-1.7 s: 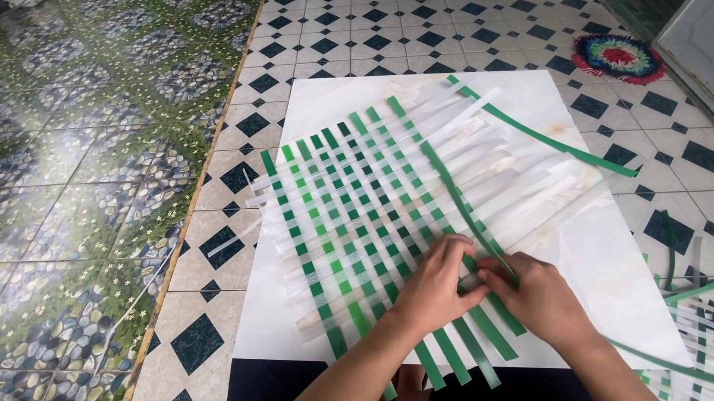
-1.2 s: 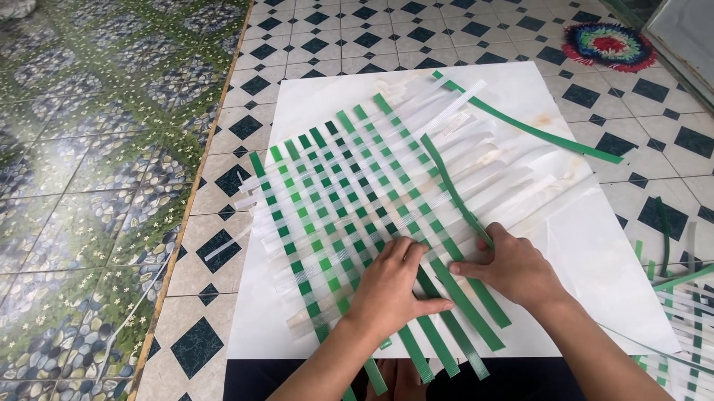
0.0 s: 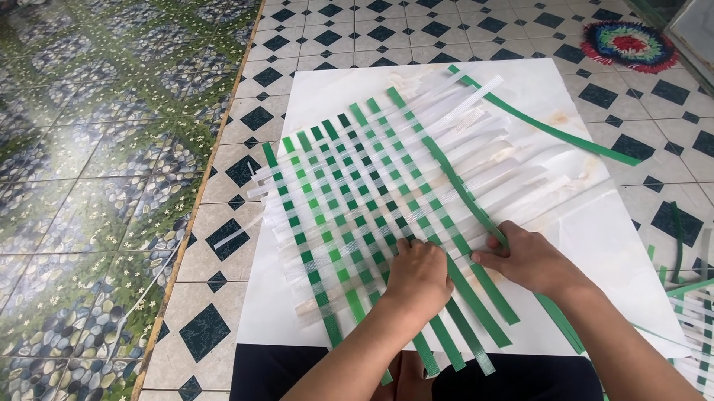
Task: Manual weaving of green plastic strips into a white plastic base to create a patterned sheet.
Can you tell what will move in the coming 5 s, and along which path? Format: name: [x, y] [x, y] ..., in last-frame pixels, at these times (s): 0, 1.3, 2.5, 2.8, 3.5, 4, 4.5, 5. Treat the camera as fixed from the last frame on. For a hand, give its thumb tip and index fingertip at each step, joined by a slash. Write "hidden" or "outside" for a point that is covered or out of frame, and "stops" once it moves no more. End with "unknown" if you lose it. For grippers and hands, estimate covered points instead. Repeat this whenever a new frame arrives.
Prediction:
left hand: [452, 280]/[435, 268] [433, 295]/[432, 256] [447, 286]/[445, 275] [441, 292]/[444, 276] [428, 273]/[438, 260] [459, 386]/[443, 330] [448, 357]/[438, 321] [453, 358]/[433, 319]
right hand: [473, 255]/[495, 254] [473, 257]/[494, 253] [479, 256]/[494, 255] [480, 256]/[496, 257] [468, 267]/[499, 255] [461, 267]/[496, 255] stops

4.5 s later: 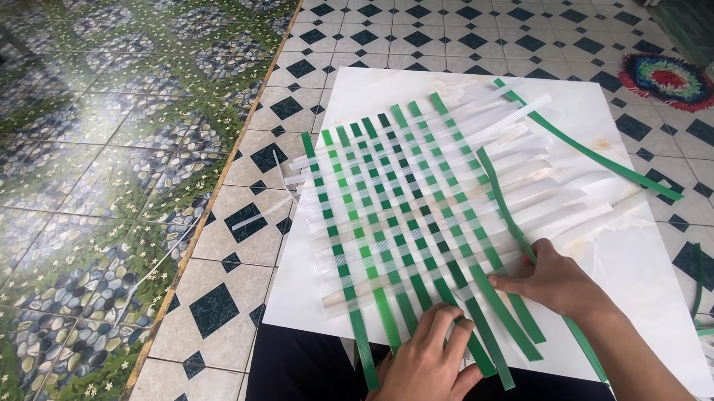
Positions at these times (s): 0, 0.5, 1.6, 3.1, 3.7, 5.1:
long green plastic strip: [533, 260] [535, 260] [537, 261] [538, 262] [539, 263] [544, 248]
left hand: [475, 365]/[470, 328] [480, 366]/[463, 326] [468, 367]/[457, 337] [423, 352]/[407, 309] [420, 357]/[405, 325] [417, 325]/[400, 297]
right hand: [489, 281]/[530, 261] [492, 282]/[527, 267] [493, 267]/[529, 267] [491, 273]/[535, 264] [495, 272]/[532, 270] [495, 249]/[546, 264]

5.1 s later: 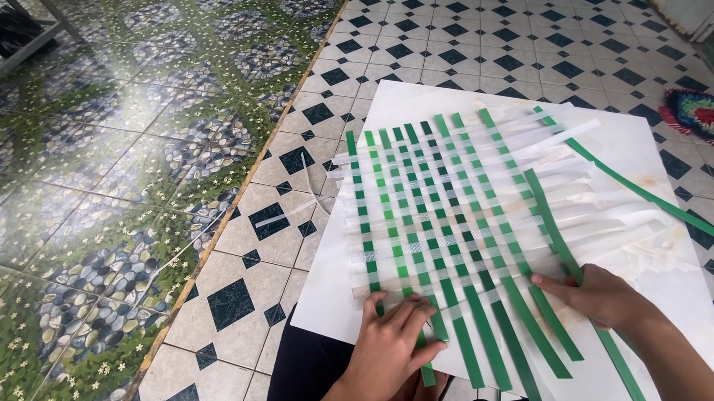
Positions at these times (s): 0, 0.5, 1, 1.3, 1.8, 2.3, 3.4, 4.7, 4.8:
long green plastic strip: [581, 281] [578, 280] [575, 281] [571, 279] [565, 278] [569, 280] stops
left hand: [446, 345]/[431, 314] [447, 343]/[432, 312] [446, 355]/[429, 300] [394, 354]/[383, 273] [406, 352]/[402, 277] [412, 357]/[413, 287] [400, 336]/[396, 316] [402, 360]/[396, 315] [402, 360]/[396, 315]
right hand: [528, 276]/[581, 297] [524, 280]/[572, 300] [524, 279]/[571, 299] [516, 282]/[569, 296] [508, 286]/[564, 301] [520, 283]/[571, 290] [536, 279]/[572, 294] stops

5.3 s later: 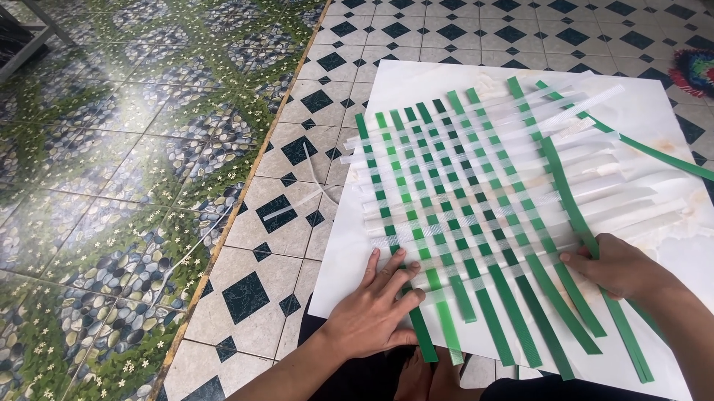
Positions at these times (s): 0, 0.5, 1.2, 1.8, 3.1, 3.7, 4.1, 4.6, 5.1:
long green plastic strip: [596, 254] [598, 254] [601, 252] [597, 251] [591, 251] [599, 257] [591, 266] [651, 261] [618, 283]
left hand: [424, 346]/[417, 298] [418, 349]/[416, 302] [428, 342]/[418, 260] [427, 324]/[398, 249] [428, 311]/[409, 238] [407, 276]/[407, 235] [491, 256]/[462, 222] [487, 260]/[460, 199] [485, 262]/[459, 200]
right hand: [562, 255]/[592, 268] [561, 254]/[597, 273] [557, 253]/[598, 272] [550, 258]/[602, 271] [542, 264]/[589, 266] [557, 260]/[589, 274] [555, 265]/[586, 279] [605, 246]/[623, 258] [581, 286]/[597, 266]

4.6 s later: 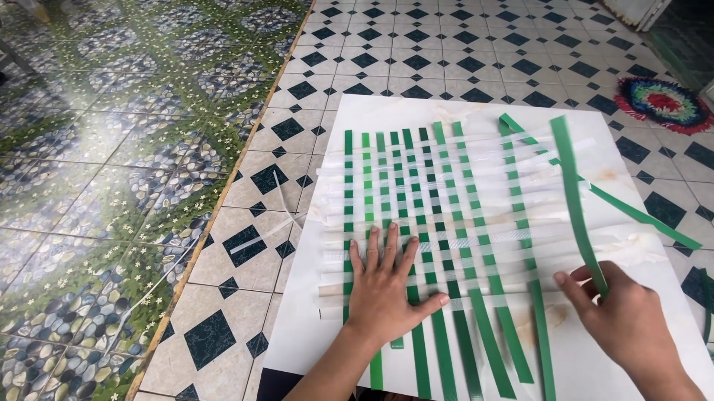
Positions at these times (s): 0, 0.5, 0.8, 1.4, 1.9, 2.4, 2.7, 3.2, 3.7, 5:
long green plastic strip: [602, 291] [576, 313] [586, 313] [602, 316] [598, 330] [610, 339] [598, 333] [592, 334] [559, 337] [550, 338]
right hand: [560, 278]/[578, 288] [542, 316]/[555, 294] [545, 314]/[550, 291] [556, 316]/[580, 306] [549, 327]/[581, 334] [563, 327]/[570, 327] [556, 332]/[569, 335] [548, 333]/[569, 335] [537, 340]/[544, 317] [527, 341]/[537, 309]

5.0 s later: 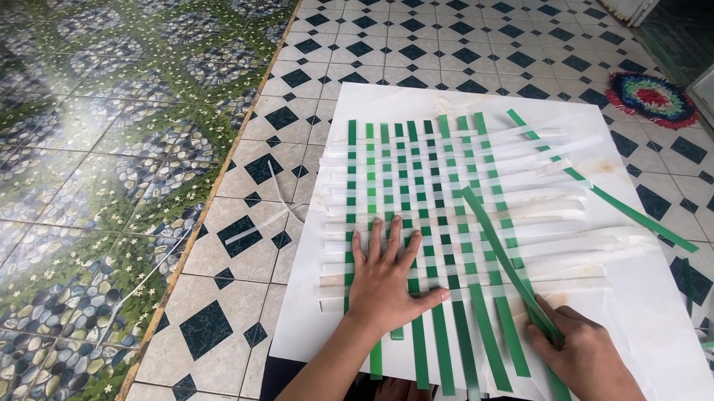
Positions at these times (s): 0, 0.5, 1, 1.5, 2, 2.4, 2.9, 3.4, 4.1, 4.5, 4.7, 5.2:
long green plastic strip: [548, 325] [558, 303] [512, 277] [510, 271] [495, 232] [493, 249] [498, 255] [597, 266] [545, 235] [539, 232] [544, 222] [536, 205]
left hand: [449, 291]/[420, 229] [450, 300]/[419, 229] [444, 276]/[412, 231] [436, 263]/[404, 233] [436, 262]/[407, 225] [434, 253]/[400, 212] [434, 260]/[402, 210] [435, 265]/[409, 216] stops
right hand: [527, 329]/[535, 298] [535, 306]/[545, 280] [509, 302]/[489, 250] [506, 294]/[488, 255] [464, 230]/[480, 196] [458, 239]/[479, 204] [457, 241]/[480, 206] [560, 272]/[568, 260] [529, 232]/[529, 245] [519, 229]/[523, 244] [523, 227]/[519, 237] [513, 200]/[519, 224]

